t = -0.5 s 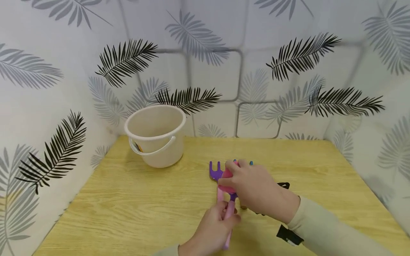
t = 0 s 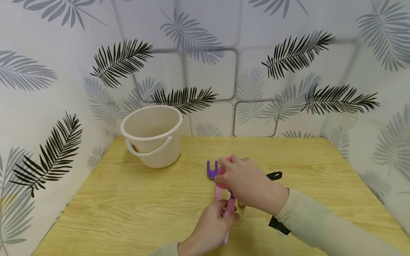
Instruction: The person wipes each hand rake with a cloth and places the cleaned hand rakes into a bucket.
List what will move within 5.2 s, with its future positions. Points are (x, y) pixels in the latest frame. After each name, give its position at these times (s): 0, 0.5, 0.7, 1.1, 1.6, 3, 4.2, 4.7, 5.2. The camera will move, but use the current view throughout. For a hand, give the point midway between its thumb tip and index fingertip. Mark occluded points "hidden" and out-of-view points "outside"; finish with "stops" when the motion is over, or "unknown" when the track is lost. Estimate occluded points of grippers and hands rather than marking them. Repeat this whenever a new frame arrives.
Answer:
purple hand rake with pink handle: (231, 201) (227, 200) (228, 200) (224, 199) (226, 197) (221, 193) (225, 198) (229, 202) (229, 200)
pink cloth with black edge: (225, 175) (230, 179) (234, 166) (231, 181) (239, 165) (233, 180) (229, 177) (225, 175) (225, 184)
left hand: (237, 207) (234, 202) (234, 200) (233, 201) (235, 199) (229, 193) (233, 199) (235, 206) (234, 204)
right hand: (227, 179) (232, 179) (234, 169) (233, 180) (238, 166) (233, 180) (230, 178) (227, 178) (227, 185)

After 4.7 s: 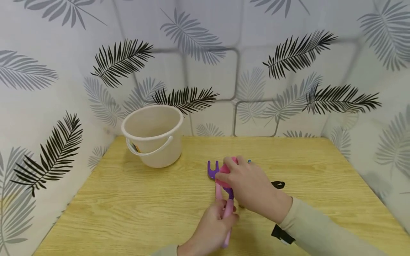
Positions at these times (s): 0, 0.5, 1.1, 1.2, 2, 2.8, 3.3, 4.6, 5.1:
purple hand rake with pink handle: (230, 203) (230, 200) (222, 196) (223, 196) (228, 199) (225, 196) (223, 195) (228, 200) (231, 202)
pink cloth with black edge: (226, 175) (226, 184) (230, 182) (230, 182) (236, 179) (238, 178) (235, 187) (230, 178) (227, 171)
left hand: (236, 206) (235, 204) (232, 199) (231, 198) (236, 202) (234, 198) (233, 195) (235, 204) (237, 204)
right hand: (228, 178) (227, 185) (232, 181) (232, 182) (237, 178) (240, 177) (233, 183) (232, 181) (226, 173)

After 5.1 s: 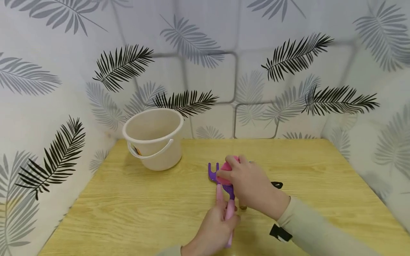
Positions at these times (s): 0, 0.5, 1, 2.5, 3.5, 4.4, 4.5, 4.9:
purple hand rake with pink handle: (231, 203) (229, 202) (228, 201) (223, 195) (222, 195) (229, 202) (229, 202) (223, 195)
pink cloth with black edge: (227, 173) (232, 161) (233, 179) (238, 191) (238, 186) (237, 170) (237, 170) (235, 183)
left hand: (237, 205) (237, 206) (236, 203) (233, 195) (231, 195) (236, 205) (237, 206) (230, 196)
right hand: (226, 174) (230, 163) (235, 174) (237, 185) (232, 182) (232, 171) (232, 170) (232, 181)

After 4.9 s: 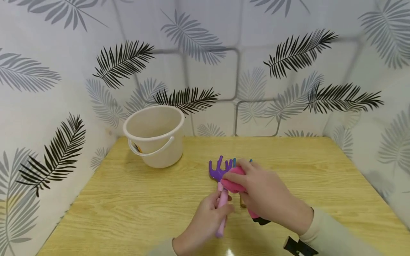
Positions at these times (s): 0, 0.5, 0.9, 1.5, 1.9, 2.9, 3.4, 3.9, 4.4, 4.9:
purple hand rake with pink handle: (224, 193) (174, 144) (143, 117) (149, 130) (146, 131) (137, 134) stops
purple hand rake with pink handle: (220, 186) (220, 186) (220, 186) (220, 186) (220, 186) (220, 186) (220, 186) (218, 185) (215, 179) (211, 174)
pink cloth with black edge: (236, 181) (251, 178) (253, 178) (257, 183) (257, 187) (257, 185) (257, 188) (253, 191) (254, 190) (255, 184)
left hand: (231, 195) (182, 147) (149, 124) (153, 130) (148, 133) (186, 144) (217, 190) (218, 193) (215, 189) (216, 184)
right hand: (233, 179) (242, 173) (241, 173) (245, 178) (247, 183) (247, 182) (246, 183) (240, 186) (243, 186) (245, 180)

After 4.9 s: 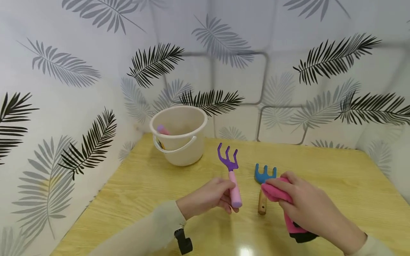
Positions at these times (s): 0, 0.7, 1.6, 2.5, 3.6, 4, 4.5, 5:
purple hand rake with pink handle: (232, 176) (239, 184) (243, 194) (244, 200) (243, 201) (241, 200) (247, 206) (240, 198)
pink cloth with black edge: (278, 191) (265, 175) (251, 176) (248, 177) (242, 176) (242, 176) (241, 177) (248, 184)
left hand: (236, 186) (243, 194) (246, 202) (247, 209) (247, 210) (245, 210) (249, 216) (245, 207)
right hand: (267, 186) (258, 171) (249, 176) (247, 177) (241, 175) (241, 175) (241, 176) (247, 183)

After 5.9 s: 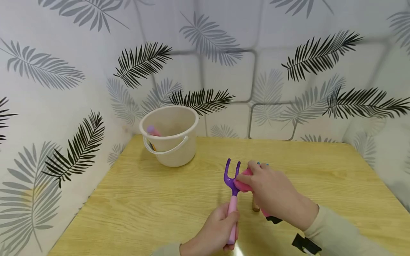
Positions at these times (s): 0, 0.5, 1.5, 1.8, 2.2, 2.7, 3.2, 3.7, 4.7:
purple hand rake with pink handle: (233, 199) (230, 198) (230, 197) (231, 198) (225, 194) (231, 200) (231, 199) (234, 202) (229, 197)
pink cloth with black edge: (245, 181) (248, 182) (251, 182) (246, 184) (238, 177) (239, 169) (246, 156) (235, 166) (240, 180)
left hand: (238, 208) (236, 208) (236, 205) (236, 205) (232, 202) (236, 207) (236, 208) (238, 210) (235, 204)
right hand: (245, 181) (248, 181) (250, 180) (246, 184) (239, 176) (238, 171) (242, 162) (235, 169) (240, 180)

